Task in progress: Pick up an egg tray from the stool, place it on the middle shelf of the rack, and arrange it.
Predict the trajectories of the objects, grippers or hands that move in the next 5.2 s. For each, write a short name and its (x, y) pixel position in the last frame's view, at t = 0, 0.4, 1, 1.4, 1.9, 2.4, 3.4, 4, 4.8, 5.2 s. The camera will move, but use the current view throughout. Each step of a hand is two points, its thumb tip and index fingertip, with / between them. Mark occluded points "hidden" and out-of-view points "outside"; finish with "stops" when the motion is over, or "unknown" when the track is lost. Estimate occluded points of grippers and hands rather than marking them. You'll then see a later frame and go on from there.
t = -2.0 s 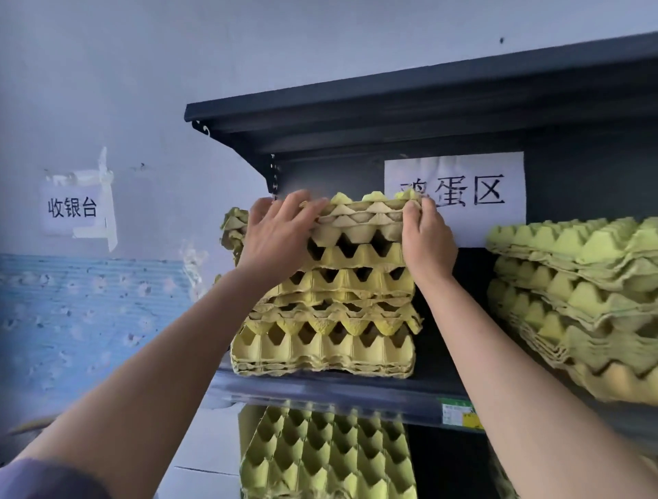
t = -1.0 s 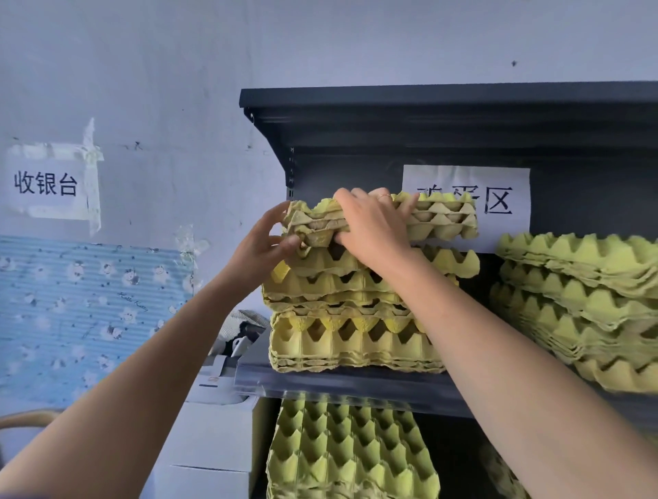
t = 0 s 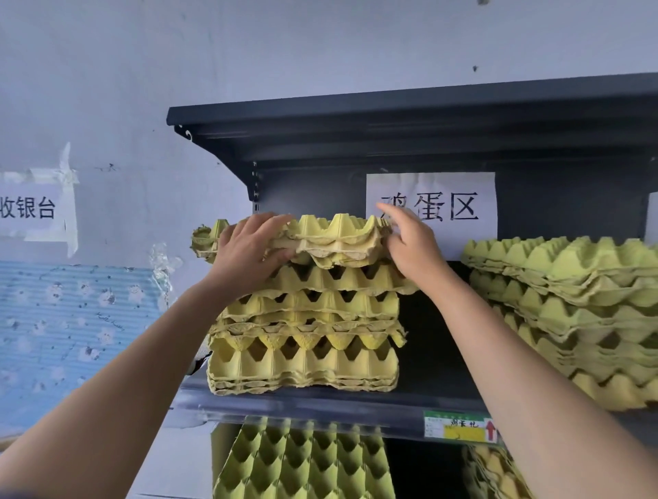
stack of yellow-green egg trays: (296, 239) (289, 239) (333, 243) (328, 273) (317, 280) (320, 266) (278, 250) (273, 266) stops
left hand: (295, 246)/(290, 211) (255, 251)/(251, 205) (301, 254)/(304, 210) (308, 283)/(311, 236) (310, 312)/(303, 244) (305, 289)/(305, 231) (252, 284)/(248, 225) (253, 307)/(254, 238) (182, 262)/(183, 234) (196, 304)/(186, 248)
right hand: (390, 235)/(376, 204) (309, 267)/(308, 208) (377, 260)/(364, 216) (364, 290)/(362, 247) (349, 320)/(363, 248) (347, 296)/(350, 240) (304, 277)/(299, 224) (302, 299)/(297, 248) (237, 308)/(219, 230) (249, 295)/(236, 248)

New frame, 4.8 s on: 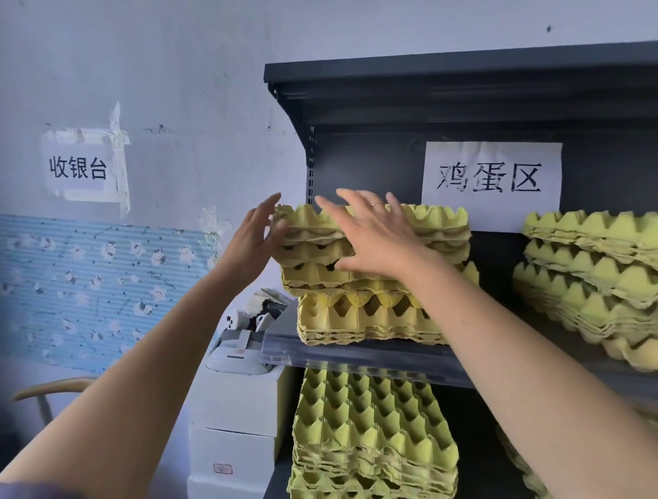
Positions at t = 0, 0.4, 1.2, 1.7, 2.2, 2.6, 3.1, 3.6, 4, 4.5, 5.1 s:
stack of yellow-green egg trays: (370, 229) (369, 230) (370, 200) (383, 231) (354, 228) (382, 228) (378, 223) (367, 225) (369, 224) (370, 213) (355, 231)
left hand: (284, 220)/(279, 194) (296, 259)/(280, 207) (366, 235)/(375, 189) (382, 250)/(374, 202) (316, 245)/(321, 202) (341, 240)/(353, 202) (323, 241)/(341, 206) (317, 231)/(333, 197) (323, 245)/(312, 183) (281, 246)/(277, 192) (323, 257)/(324, 196)
right hand: (333, 264)/(320, 190) (339, 254)/(326, 209) (453, 240)/(455, 198) (485, 211)/(458, 189) (390, 254)/(395, 210) (420, 252)/(422, 220) (418, 230)/(426, 224) (404, 223)/(407, 214) (369, 255)/(374, 190) (387, 229)/(385, 204) (454, 211)/(431, 187)

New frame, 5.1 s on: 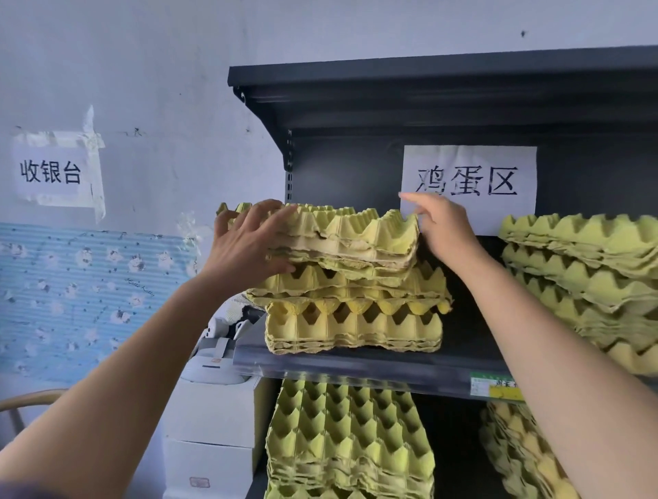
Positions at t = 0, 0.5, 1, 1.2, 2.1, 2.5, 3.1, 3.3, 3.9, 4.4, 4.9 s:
stack of yellow-green egg trays: (324, 237) (323, 231) (346, 249) (345, 254) (354, 243) (343, 256) (344, 259) (343, 259) (342, 237) (334, 225) (326, 247)
left hand: (292, 264)/(291, 202) (291, 252)/(292, 207) (336, 292)/(326, 234) (326, 305)/(324, 240) (321, 288)/(336, 234) (310, 306)/(326, 246) (245, 284)/(230, 257) (249, 290)/(260, 274) (245, 251)/(255, 237) (281, 236)/(252, 204) (338, 262)/(306, 199)
right hand: (424, 216)/(401, 192) (348, 256)/(360, 216) (368, 284)/(373, 226) (359, 304)/(372, 232) (381, 289)/(376, 225) (370, 304)/(364, 239) (343, 302)/(342, 221) (347, 294)/(341, 228) (356, 259)/(340, 208) (402, 243)/(382, 205) (407, 252)/(395, 228)

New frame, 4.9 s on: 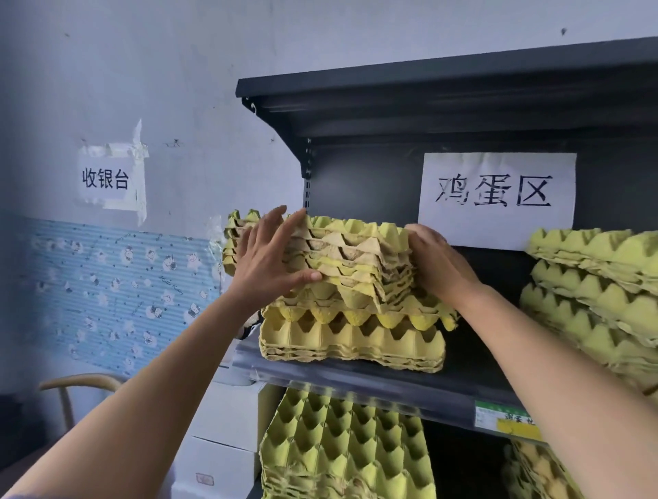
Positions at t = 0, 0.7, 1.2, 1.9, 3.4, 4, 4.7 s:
stack of yellow-green egg trays: (324, 254) (313, 253) (297, 242) (348, 269) (343, 278) (346, 274) (349, 260)
left hand: (324, 270)/(302, 206) (306, 282)/(293, 206) (262, 260)/(267, 201) (330, 291)/(317, 246) (256, 257)/(260, 265) (276, 243)/(288, 263) (332, 246)/(309, 264)
right hand: (415, 264)/(402, 238) (310, 263)/(320, 207) (328, 276)/(334, 222) (374, 296)/(388, 238) (290, 306)/(301, 236) (312, 302)/(314, 242) (397, 301)/(390, 234)

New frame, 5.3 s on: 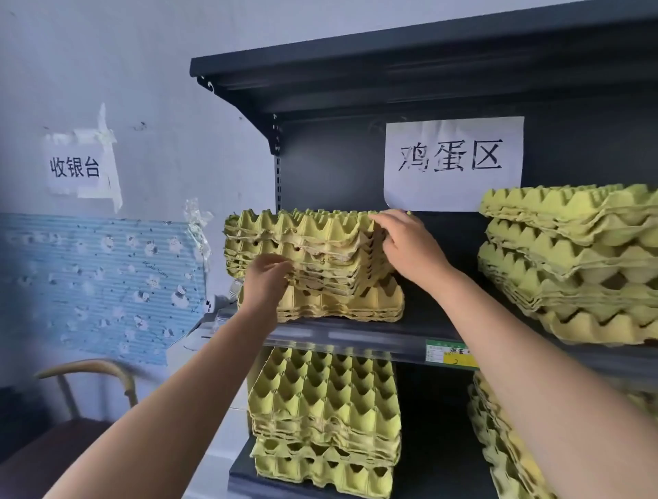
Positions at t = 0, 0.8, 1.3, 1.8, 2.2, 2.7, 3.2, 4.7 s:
stack of yellow-green egg trays: (311, 249) (327, 250) (340, 242) (332, 264) (324, 262) (333, 263) (342, 264) (341, 266)
stack of yellow-green egg trays: (576, 213) (576, 213) (576, 213) (576, 213) (576, 213) (576, 213) (576, 213) outside
left hand: (292, 265)/(289, 261) (241, 220)/(246, 238) (256, 220)/(242, 235) (261, 251)/(236, 258) (266, 247)/(234, 225) (301, 274)/(305, 238) (306, 269)/(303, 242) (570, 250)/(585, 202)
right hand: (388, 232)/(371, 205) (329, 232)/(381, 232) (391, 227)/(388, 227) (393, 256)/(388, 248) (382, 245)/(395, 219) (328, 259)/(341, 231) (330, 259)/(342, 229) (565, 235)/(581, 204)

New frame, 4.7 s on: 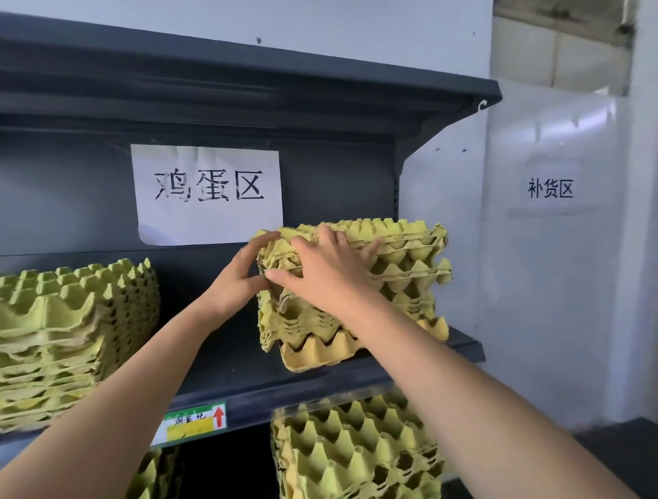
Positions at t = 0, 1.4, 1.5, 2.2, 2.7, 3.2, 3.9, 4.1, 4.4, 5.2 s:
stack of yellow-green egg trays: (352, 245) (372, 251) (374, 251) (378, 255) (376, 260) (388, 259) (365, 281) (361, 283) (358, 285) (354, 288)
left hand: (276, 283)/(288, 234) (413, 248)/(400, 234) (415, 251)/(398, 235) (426, 277)/(394, 240) (411, 285)/(398, 248) (373, 286)/(373, 226) (351, 310)/(339, 258) (344, 321)/(340, 260) (347, 315)/(341, 261) (287, 279)/(271, 282)
right hand: (268, 269)/(291, 235) (424, 241)/(427, 239) (426, 244)/(428, 241) (423, 260)/(428, 239) (438, 257)/(432, 252) (410, 284)/(403, 224) (380, 306)/(381, 265) (365, 316)/(367, 252) (366, 315)/(370, 261) (415, 264)/(423, 266)

